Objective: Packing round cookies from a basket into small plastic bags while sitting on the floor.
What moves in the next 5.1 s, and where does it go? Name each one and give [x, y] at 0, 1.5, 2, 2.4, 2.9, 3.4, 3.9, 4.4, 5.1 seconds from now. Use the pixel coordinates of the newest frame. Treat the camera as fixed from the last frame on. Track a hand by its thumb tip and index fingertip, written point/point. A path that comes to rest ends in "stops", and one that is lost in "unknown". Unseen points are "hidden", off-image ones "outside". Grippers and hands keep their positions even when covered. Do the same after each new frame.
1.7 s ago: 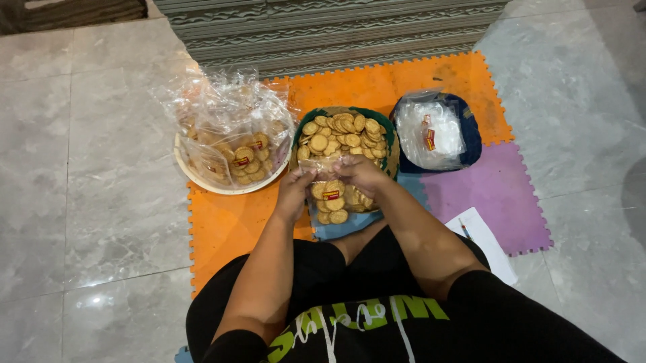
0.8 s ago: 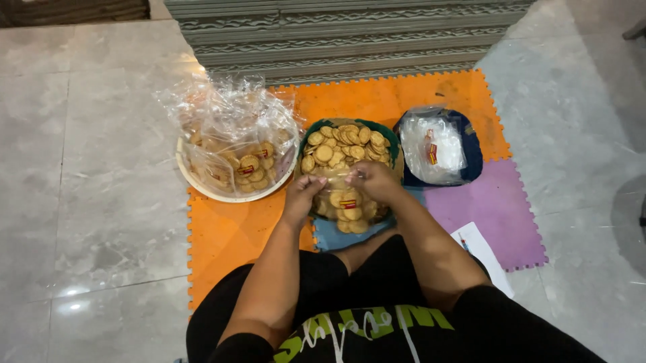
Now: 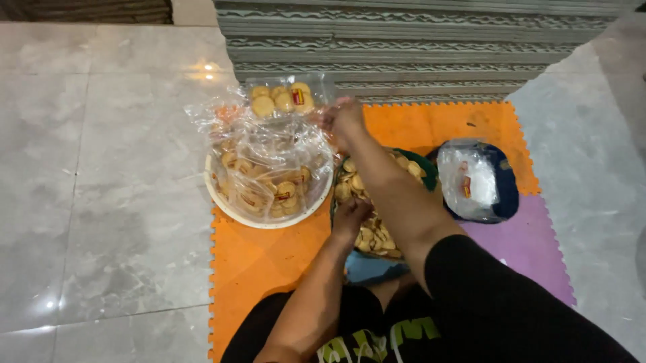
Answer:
clear bag full of cookies: [287, 99] [325, 112] stops
clear plastic bag with red label: [468, 182] [462, 170] [486, 170] [397, 218] [402, 259] [389, 252] [394, 249] [382, 228] [357, 215]
left hand: [368, 203]/[369, 210] [370, 223]/[373, 224] [377, 222]/[381, 220] [371, 218]/[385, 222] [392, 217]/[433, 229] [387, 221]/[410, 207] [412, 250]/[409, 221] [380, 197]/[388, 200] [339, 192]/[362, 192]
right hand: [332, 109]/[340, 101] [440, 191]/[447, 183] [499, 169]/[499, 158] [439, 213]/[442, 214] [429, 219]/[418, 215] [410, 225]/[409, 210] [426, 250]/[431, 248] [434, 190]/[431, 178] [377, 214]/[381, 202]

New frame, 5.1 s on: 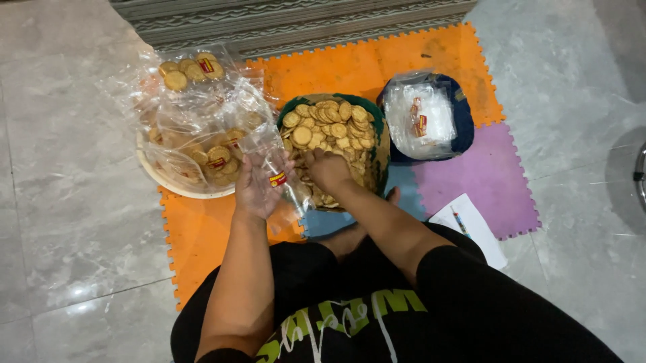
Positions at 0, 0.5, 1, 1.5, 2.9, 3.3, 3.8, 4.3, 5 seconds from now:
clear plastic bag with red label: [275, 174] [258, 176] [273, 178] [308, 196] [316, 212] [317, 138] [316, 149] [311, 148] [308, 151]
small bunch of round cookies: hidden hidden [344, 157] [352, 146] [309, 227] [293, 148] [293, 157] [289, 153] [286, 151]
left hand: [240, 155]/[271, 151] [213, 158]/[252, 141] [237, 152]/[272, 144] [287, 163]/[319, 169] [302, 171]/[331, 183] [282, 166]/[279, 163] [296, 170]/[285, 173] [284, 161]/[275, 150] [275, 161]/[275, 160]
right hand: [311, 171]/[313, 157] [314, 156]/[314, 152] [346, 142]/[351, 134] [348, 134]/[349, 126] [330, 200]/[326, 192] [340, 136]/[342, 132] [337, 162]/[325, 140] [333, 167]/[321, 151] [336, 165]/[322, 149]

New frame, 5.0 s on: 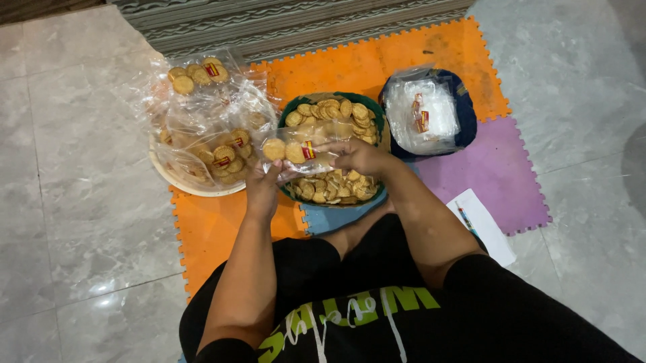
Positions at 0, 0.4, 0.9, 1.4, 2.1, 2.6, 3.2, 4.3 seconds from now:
clear plastic bag with red label: [307, 150] [315, 155] [318, 170] [313, 165] [303, 144] [261, 139] [274, 142] [278, 140]
small bunch of round cookies: [285, 151] [292, 158] [301, 185] [298, 186] [277, 162] [251, 175] [258, 171] [261, 170]
left hand: [274, 161]/[274, 160] [279, 165]/[281, 165] [302, 177]/[300, 178] [313, 181]/[308, 170] [284, 154]/[278, 152] [241, 166]/[252, 164] [251, 163]/[258, 161] [255, 163]/[261, 158]
right hand: [334, 164]/[321, 148] [345, 172]/[328, 162] [346, 178]/[331, 177] [330, 164]/[335, 162] [326, 146]/[324, 145] [352, 117]/[350, 117] [356, 136]/[355, 135] [326, 174]/[337, 164]

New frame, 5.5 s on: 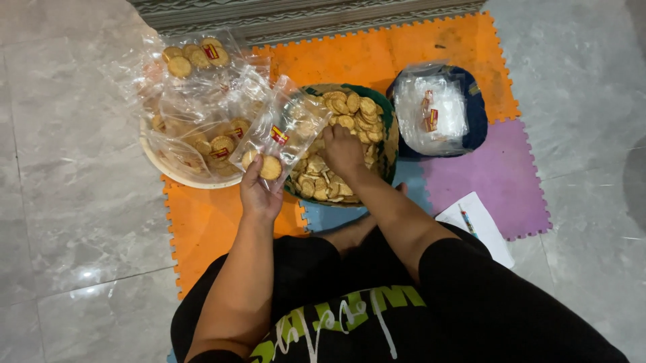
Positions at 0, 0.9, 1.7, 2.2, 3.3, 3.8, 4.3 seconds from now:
clear plastic bag with red label: [281, 133] [277, 137] [299, 150] [285, 142] [289, 145] [297, 152] [300, 156]
small bunch of round cookies: [261, 164] [258, 167] [269, 170] [258, 167] [262, 170] [268, 172] [271, 174]
round cookie: hidden [341, 133] [351, 122] [350, 134] hidden hidden hidden
round cookie: hidden hidden hidden hidden hidden [360, 120] [347, 131]
left hand: [255, 156]/[263, 158] [251, 156]/[256, 162] [269, 160]/[270, 159] [256, 156]/[260, 155] [259, 159]/[264, 157] [268, 161]/[269, 162] [272, 163]/[271, 162]
right hand: [320, 155]/[329, 131] [347, 136]/[350, 128] [358, 119]/[361, 110] [357, 128]/[356, 122] [339, 148]/[339, 132] [368, 123]/[375, 112] [353, 133]/[357, 118]

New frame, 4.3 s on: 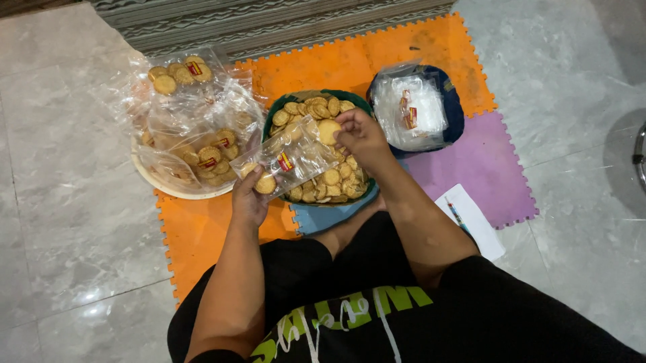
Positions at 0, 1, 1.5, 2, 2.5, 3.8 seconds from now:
clear plastic bag with red label: [286, 160] [296, 161] [296, 160] [298, 159] [298, 163] [271, 148]
small bunch of round cookies: [258, 179] [269, 178] [271, 179] [275, 181] [276, 186] [254, 179]
round cookie: [329, 132] [287, 164] [285, 162] [287, 162] [284, 166] [256, 157]
left hand: [259, 168]/[258, 168] [278, 173]/[272, 167] [271, 165]/[274, 169] [272, 166]/[277, 166] [285, 171]/[282, 174] [254, 166]/[259, 167]
right hand: [335, 134]/[337, 120] [325, 167]/[314, 158] [316, 165]/[303, 154] [320, 165]/[304, 150] [321, 171]/[300, 156] [327, 156]/[329, 145]

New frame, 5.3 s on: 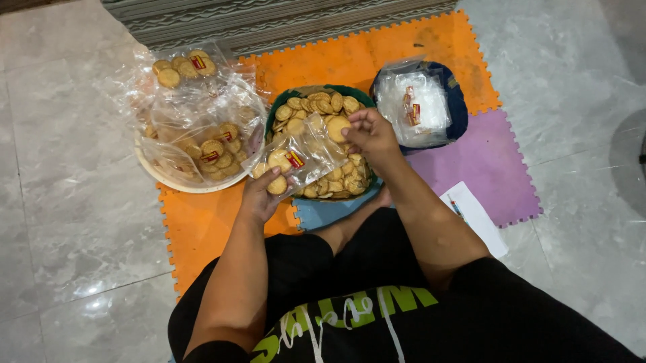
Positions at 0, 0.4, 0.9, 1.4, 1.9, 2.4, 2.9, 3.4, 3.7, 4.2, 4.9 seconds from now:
clear plastic bag with red label: [296, 158] [300, 161] [304, 164] [305, 163] [306, 161] [307, 162] [308, 162] [310, 165] [295, 153] [261, 143] [262, 141]
small bunch of round cookies: [270, 179] [272, 180] [277, 180] [278, 179] [279, 178] [281, 179] [282, 179] [284, 183] [271, 176] [247, 175] [250, 175]
round cookie: [281, 160] [285, 163] [290, 163] [292, 163] [293, 160] [294, 162] [295, 161] [296, 164] [281, 154] [246, 150] [247, 149]
round cookie: [339, 129] [335, 140] [324, 165] [320, 162] [318, 163] [315, 168] [307, 173] [308, 178] [294, 167] [262, 159] [265, 157]
left hand: [279, 168]/[275, 167] [281, 170]/[277, 167] [288, 172]/[283, 167] [290, 172]/[285, 168] [290, 173]/[284, 169] [296, 175]/[289, 169] [294, 173]/[289, 169] [298, 178]/[291, 171] [279, 169]/[273, 163] [247, 164]/[248, 159] [249, 163]/[251, 156]
right hand: [343, 129]/[351, 119] [339, 138]/[341, 121] [328, 167]/[322, 153] [328, 169]/[320, 146] [326, 166]/[324, 144] [326, 166]/[324, 156] [330, 170]/[323, 163] [338, 176]/[320, 159] [336, 145]/[329, 130] [363, 128]/[359, 121] [300, 168]/[295, 159]

